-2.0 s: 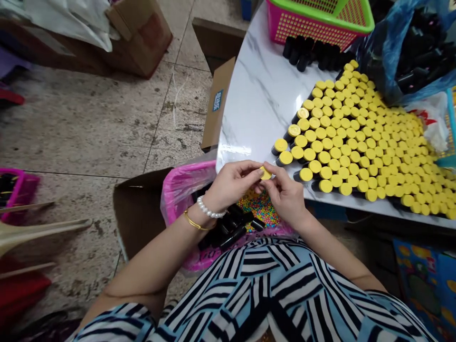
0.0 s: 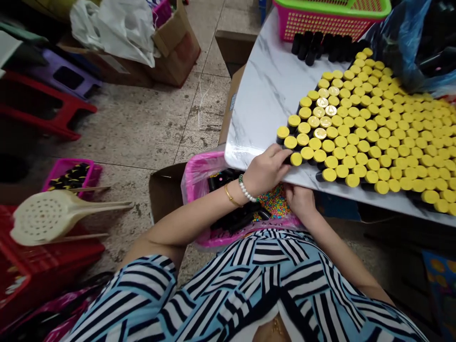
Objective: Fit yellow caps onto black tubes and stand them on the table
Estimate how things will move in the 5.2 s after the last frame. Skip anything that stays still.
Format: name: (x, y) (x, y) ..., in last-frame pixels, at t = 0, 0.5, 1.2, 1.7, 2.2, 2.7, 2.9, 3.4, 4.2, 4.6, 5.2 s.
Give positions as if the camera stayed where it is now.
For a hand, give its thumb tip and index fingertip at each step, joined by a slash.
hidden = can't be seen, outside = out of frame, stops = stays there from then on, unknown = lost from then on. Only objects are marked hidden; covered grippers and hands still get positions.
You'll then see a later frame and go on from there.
black tube: hidden hidden hidden (264, 200) (266, 197) (265, 197) (257, 173) (248, 166) (248, 168) (246, 165) (244, 165)
yellow cap: hidden hidden (284, 197) (290, 195) (288, 199) (279, 202) (268, 182) (247, 163) stops
left hand: (287, 166)/(292, 155) (259, 165)/(258, 161) (248, 188)/(251, 184) (263, 204)/(270, 195) (261, 200)/(269, 192) (262, 200)/(267, 189) (252, 179)/(255, 169) (243, 168)/(248, 161) (244, 169)/(248, 161) (245, 165)/(251, 159) (247, 171)/(250, 159)
right hand: (286, 185)/(284, 177) (280, 182)/(272, 175) (277, 200)/(276, 195) (290, 196)/(283, 192) (289, 196)/(283, 195) (280, 201)/(280, 191) (268, 183)/(271, 177) (244, 158)/(249, 157) (244, 158)/(253, 159) (244, 158)/(251, 160) (253, 161)/(250, 156)

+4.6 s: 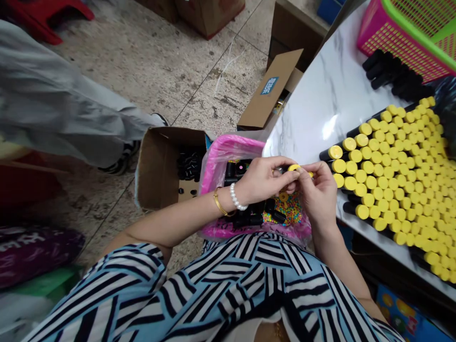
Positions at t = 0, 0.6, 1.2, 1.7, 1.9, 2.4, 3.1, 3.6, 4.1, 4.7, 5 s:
black tube: (286, 170) (283, 169) (283, 177) (283, 173) (291, 162) (318, 153) stops
yellow cap: (294, 169) (294, 170) (290, 176) (291, 173) (300, 160) (328, 150) stops
left hand: (298, 176)/(300, 168) (294, 182)/(299, 168) (285, 182)/(297, 166) (286, 180)/(294, 167) (299, 169)/(302, 160) (289, 192)/(292, 185) (277, 210)/(277, 208) (278, 207)/(273, 206) (278, 214)/(287, 207) (277, 207)/(286, 204) (281, 214)/(292, 208)
right hand: (299, 167)/(304, 171) (307, 175)/(303, 166) (294, 175)/(296, 170) (296, 194)/(296, 185) (302, 210)/(299, 206) (300, 216)/(298, 210) (293, 209)/(290, 201) (285, 201)/(285, 192) (299, 208)/(294, 204) (300, 210)/(295, 203) (305, 213)/(299, 205)

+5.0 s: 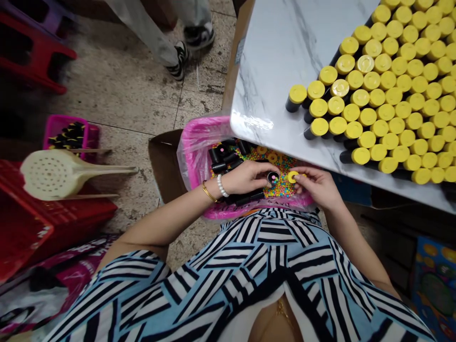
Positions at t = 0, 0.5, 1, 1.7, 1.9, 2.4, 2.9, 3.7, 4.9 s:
black tube: (271, 178) (269, 177) (268, 176) (268, 172) (263, 156) (250, 130) (252, 138) (254, 141) (250, 133)
yellow cap: (293, 177) (290, 175) (292, 176) (283, 182) (273, 170) (254, 126) (256, 131) (256, 132) (253, 125)
left hand: (271, 184)/(281, 175) (276, 181)/(277, 180) (266, 174)/(271, 171) (269, 179)/(275, 166) (262, 160)/(270, 147) (253, 134)/(262, 123) (256, 121)/(264, 132) (255, 118)/(261, 128) (255, 139)/(263, 120)
right hand: (295, 176)/(290, 171) (292, 175)/(290, 170) (293, 177)/(292, 173) (286, 180)/(284, 176) (279, 171)/(278, 163) (256, 119)/(267, 123) (257, 116)/(269, 121) (255, 122)/(264, 116) (254, 122)/(256, 119)

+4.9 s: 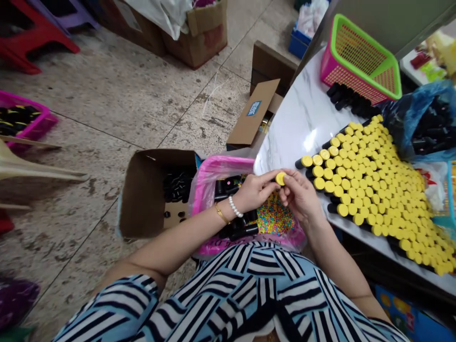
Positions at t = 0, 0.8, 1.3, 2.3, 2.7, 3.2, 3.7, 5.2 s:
black tube: (275, 181) (274, 183) (275, 228) (287, 233) (295, 194) (292, 189) (307, 186) (307, 186)
yellow cap: (281, 178) (279, 180) (279, 223) (289, 238) (301, 189) (299, 189) (310, 179) (310, 179)
black tube: hidden hidden hidden hidden (268, 208) (269, 208) (281, 204) (270, 215)
left hand: (279, 186)/(284, 173) (281, 176)/(282, 182) (287, 208)/(283, 214) (267, 209)/(267, 204) (264, 210)/(268, 206) (266, 213)/(271, 206) (280, 209)/(292, 197) (270, 217)/(274, 214)
right hand: (285, 177)/(283, 173) (281, 177)/(281, 175) (281, 215)/(279, 212) (287, 236)/(283, 234) (304, 186)/(299, 182) (305, 183)/(301, 185) (297, 204)/(292, 199) (288, 215)/(287, 210)

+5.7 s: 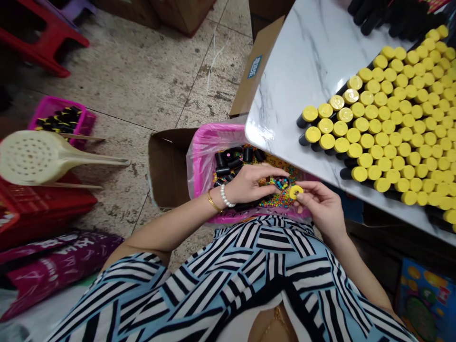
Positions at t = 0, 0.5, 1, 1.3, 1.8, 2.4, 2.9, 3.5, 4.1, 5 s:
black tube: (280, 182) (263, 141) (265, 141) (265, 142) (264, 142) (264, 147) (268, 146) (269, 142) (280, 137) (296, 130)
yellow cap: (296, 192) (268, 138) (267, 137) (264, 134) (267, 138) (265, 142) (267, 140) (273, 134) (309, 113) (304, 123)
left hand: (279, 186)/(288, 174) (262, 143)/(266, 130) (261, 146)/(264, 133) (264, 139)/(270, 133) (267, 144)/(273, 127) (264, 152)/(274, 134) (262, 152)/(272, 126) (267, 148)/(276, 124) (296, 132)/(297, 125) (265, 190)/(263, 185)
right hand: (296, 194)/(296, 183) (268, 134)/(272, 128) (267, 129)/(270, 130) (265, 129)/(271, 132) (270, 131)/(273, 134) (267, 140)/(272, 137) (257, 140)/(266, 139) (275, 137)/(271, 126) (298, 172)/(297, 155) (286, 189)/(287, 187)

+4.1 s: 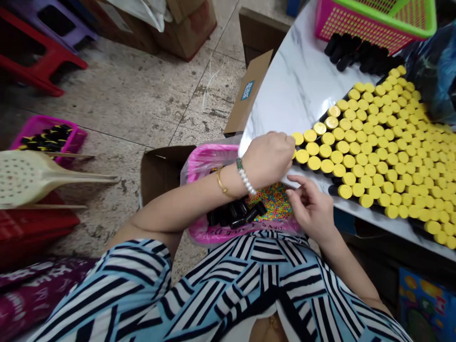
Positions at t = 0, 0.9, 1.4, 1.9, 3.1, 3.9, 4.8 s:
black tube: (273, 159) (287, 153) (287, 153) (287, 153) (287, 153) hidden hidden
black tube: hidden (262, 212) (266, 206) hidden (264, 192) (258, 159) (259, 164)
yellow cap: hidden hidden hidden hidden (270, 193) (266, 159) (263, 158)
left hand: (286, 156)/(287, 150) (260, 208)/(258, 203) (270, 211)/(267, 201) (272, 212)/(278, 206) (270, 196)/(273, 187) (265, 163)/(267, 153) (263, 153)/(272, 152)
right hand: (289, 195)/(288, 179) (280, 206)/(282, 203) (288, 196)/(286, 186) (285, 199)/(283, 191) (272, 191)/(271, 188) (270, 157)/(271, 159) (264, 153)/(269, 156)

